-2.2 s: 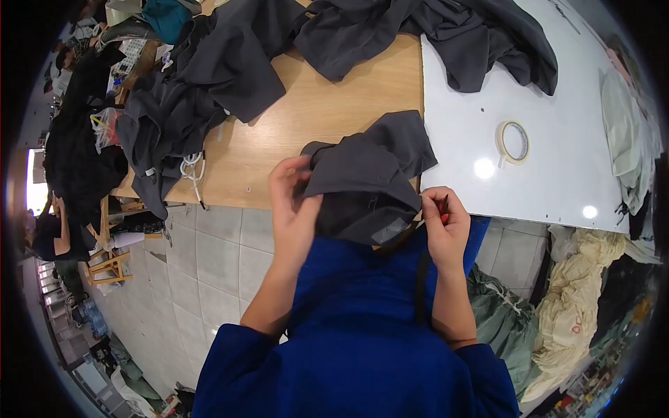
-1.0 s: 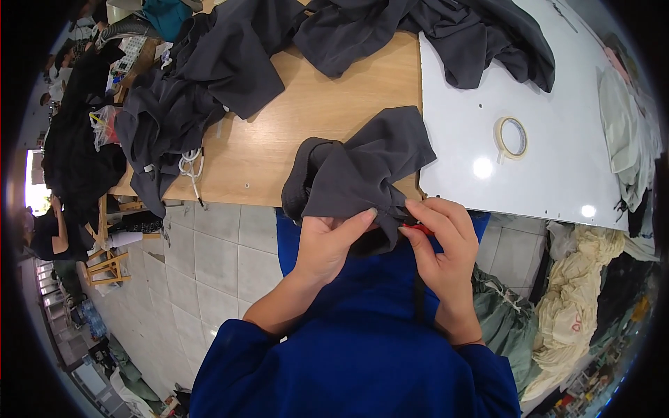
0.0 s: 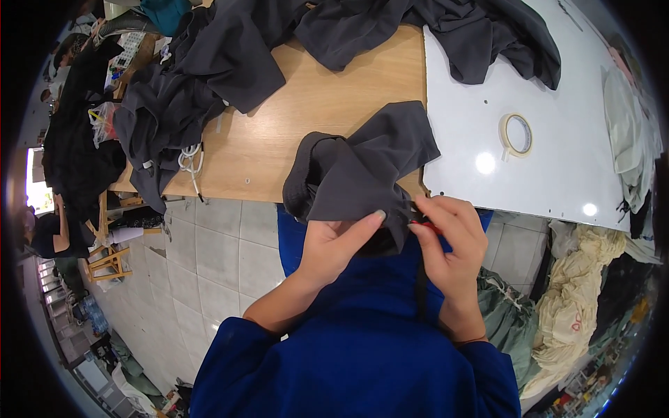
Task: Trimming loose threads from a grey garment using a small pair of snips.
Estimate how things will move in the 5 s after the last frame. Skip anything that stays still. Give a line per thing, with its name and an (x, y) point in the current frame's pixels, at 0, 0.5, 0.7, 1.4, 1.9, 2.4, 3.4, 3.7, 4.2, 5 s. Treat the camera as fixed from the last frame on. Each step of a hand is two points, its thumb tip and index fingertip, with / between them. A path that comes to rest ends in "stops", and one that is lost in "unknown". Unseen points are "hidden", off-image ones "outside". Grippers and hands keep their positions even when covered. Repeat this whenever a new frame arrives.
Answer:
grey garment: (361, 175) (362, 169) (363, 168) (363, 170) (366, 171) (379, 190) (379, 178) (378, 175) (380, 169) (381, 169)
red-handled thread snips: (419, 218) (413, 305) (431, 210) (408, 216) (439, 230) (458, 217) (455, 220) (426, 213) (435, 226) (442, 229)
left hand: (376, 221)/(375, 191) (340, 188)/(367, 184) (364, 201)/(373, 182) (375, 213)/(378, 186) (376, 262)/(386, 217) (360, 184)/(378, 195) (361, 192)/(377, 186) (380, 205)/(386, 193) (392, 218)/(398, 206) (388, 215)/(396, 210)
right hand: (414, 225)/(419, 203) (375, 294)/(377, 277) (419, 232)/(446, 195) (406, 227)/(415, 200) (414, 220)/(413, 207) (427, 199)/(432, 189) (452, 222)/(440, 208) (424, 218)/(417, 187) (411, 228)/(418, 198) (418, 224)/(424, 198)

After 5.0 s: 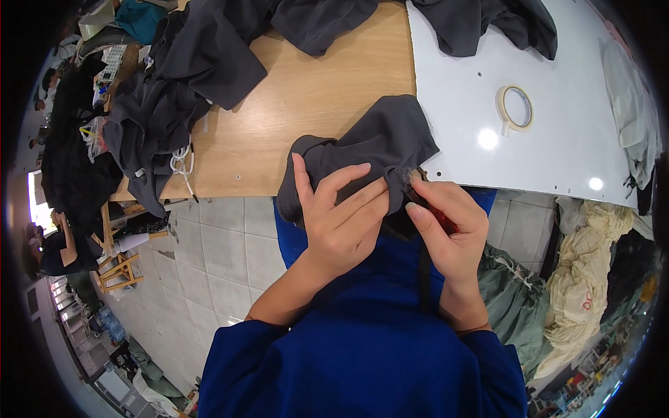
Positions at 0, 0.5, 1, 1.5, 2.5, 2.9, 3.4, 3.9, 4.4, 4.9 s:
grey garment: (368, 153) (367, 153) (368, 160) (366, 156) (365, 155) (365, 156) (363, 156) (364, 155) (364, 153) (372, 172)
red-handled thread snips: (437, 214) (433, 213) (438, 193) (414, 207) (424, 227) (417, 233) (404, 268) (422, 220) (438, 219) (552, 171)
left hand: (379, 201)/(387, 195) (384, 200)/(389, 196) (367, 205)/(376, 193) (357, 181)/(367, 166) (367, 190)/(371, 170) (368, 195)/(375, 181) (367, 194)/(380, 174) (368, 196)/(376, 166) (367, 195)/(375, 166) (337, 176)/(325, 126)
right hand: (411, 209)/(415, 181) (412, 206)/(416, 182) (415, 204)/(427, 151) (391, 216)/(407, 180) (401, 229)/(414, 205) (402, 230)/(413, 205) (379, 239)/(389, 224) (407, 236)/(417, 198) (402, 247)/(425, 195) (538, 159)/(542, 144)

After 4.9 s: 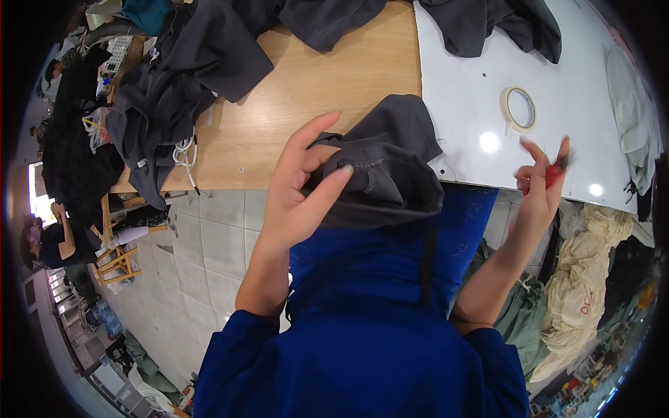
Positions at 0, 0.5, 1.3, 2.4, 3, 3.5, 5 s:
grey garment: (378, 165) (373, 160) (351, 136) (317, 152) (310, 153) (333, 174) (311, 164)
red-handled thread snips: (555, 171) (464, 173) (432, 145) (460, 173) (460, 173) (467, 169) (466, 185)
left hand: (343, 168)/(332, 118) (357, 204)/(365, 148) (295, 132)/(288, 117) (373, 137)/(366, 127) (347, 285)/(424, 216) unknown
right hand: (541, 159)/(546, 145) (441, 158)/(435, 153) (418, 143)/(409, 143) (441, 176)/(444, 146) (434, 172)/(430, 165) (450, 168)/(447, 166) (444, 186)/(442, 179)

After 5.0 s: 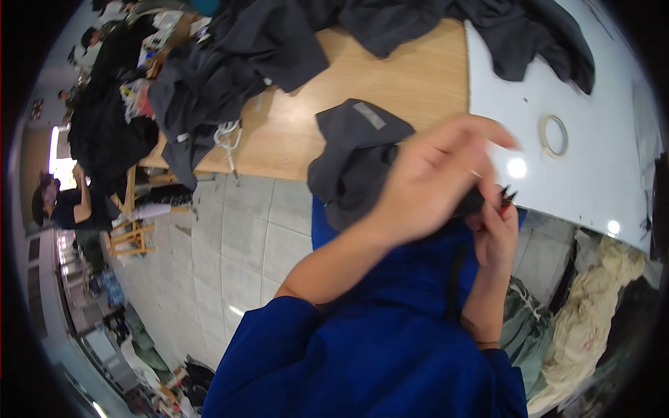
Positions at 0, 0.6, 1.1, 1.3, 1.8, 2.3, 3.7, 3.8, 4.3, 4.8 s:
grey garment: (364, 162) (408, 174) (409, 176) (410, 179) (411, 181) (416, 177) (412, 162) (411, 161) (409, 160) (411, 166)
red-handled thread snips: (505, 203) (495, 205) (479, 209) (471, 210) (466, 207) (468, 206) (467, 205) (469, 206) (467, 206) (512, 208)
left hand: (496, 159)/(517, 156) (430, 181)/(429, 187) (417, 162)/(415, 174) (421, 165)/(418, 178) (427, 171)/(422, 183) (432, 172)/(428, 184) (437, 180)/(438, 184) (437, 179)/(438, 184) (437, 183)/(438, 187) (434, 177)/(430, 190)
right hand: (485, 201)/(484, 194) (470, 205)/(466, 201) (465, 212)/(479, 190) (457, 213)/(470, 190) (458, 215)/(471, 196) (458, 211)/(472, 192) (459, 211)/(472, 196) (460, 212)/(475, 196) (459, 210)/(472, 194) (481, 187)/(480, 183)

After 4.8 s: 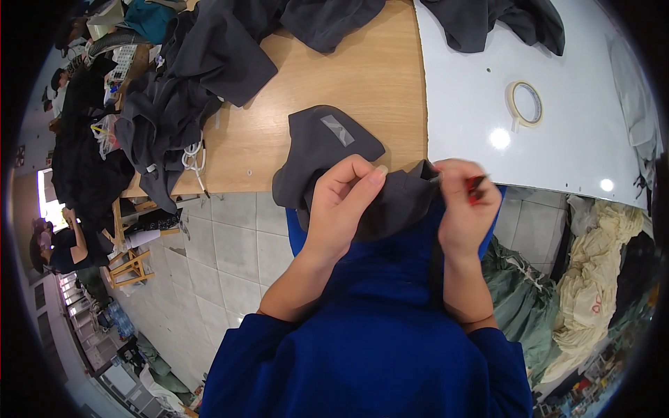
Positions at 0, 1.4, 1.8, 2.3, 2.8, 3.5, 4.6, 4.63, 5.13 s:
grey garment: (353, 165) (344, 167) (332, 154) (335, 152) (334, 153) (335, 155) (342, 152) stops
red-handled thread snips: (476, 190) (389, 256) (406, 228) (392, 296) (419, 193) (414, 189) (422, 240) (417, 249) (433, 197)
left hand: (379, 173)/(378, 187) (303, 163)/(314, 158) (320, 164)/(340, 154) (325, 159)/(347, 146) (359, 178)/(344, 147) (365, 180)/(352, 149) (382, 187)/(377, 170) (382, 185)/(376, 169) (376, 181)/(362, 151)
right hand: (436, 172)/(434, 168) (388, 238)/(379, 226) (377, 217)/(382, 185) (370, 297)/(373, 270) (410, 200)/(420, 173) (406, 196)/(415, 171) (405, 228)/(400, 216) (400, 239)/(393, 227) (422, 203)/(435, 172)

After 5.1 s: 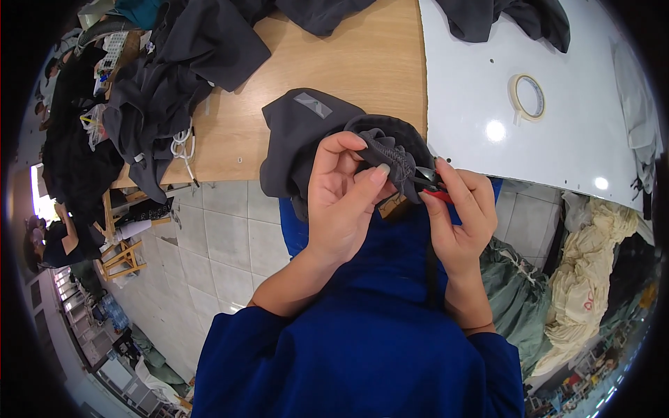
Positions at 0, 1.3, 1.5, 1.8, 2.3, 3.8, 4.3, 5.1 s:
grey garment: (341, 134) (348, 140) (351, 139) (350, 140) (353, 140) (352, 148) (343, 154) (343, 163)
red-handled thread snips: (434, 188) (416, 279) (439, 233) (432, 262) (442, 199) (475, 195) (420, 201) (460, 228)
left hand: (375, 170)/(360, 137) (386, 169)/(358, 124) (393, 173)/(363, 127) (390, 178)/(359, 129) (381, 171)/(349, 123) (326, 156)/(312, 112) (297, 171)/(302, 144) (396, 196)/(426, 130)
right hand: (422, 194)/(438, 162) (396, 236)/(406, 223) (406, 202)/(424, 183) (402, 216)/(412, 207) (424, 206)/(446, 175) (445, 193)/(471, 157) (407, 194)/(403, 162) (427, 217)/(445, 214)

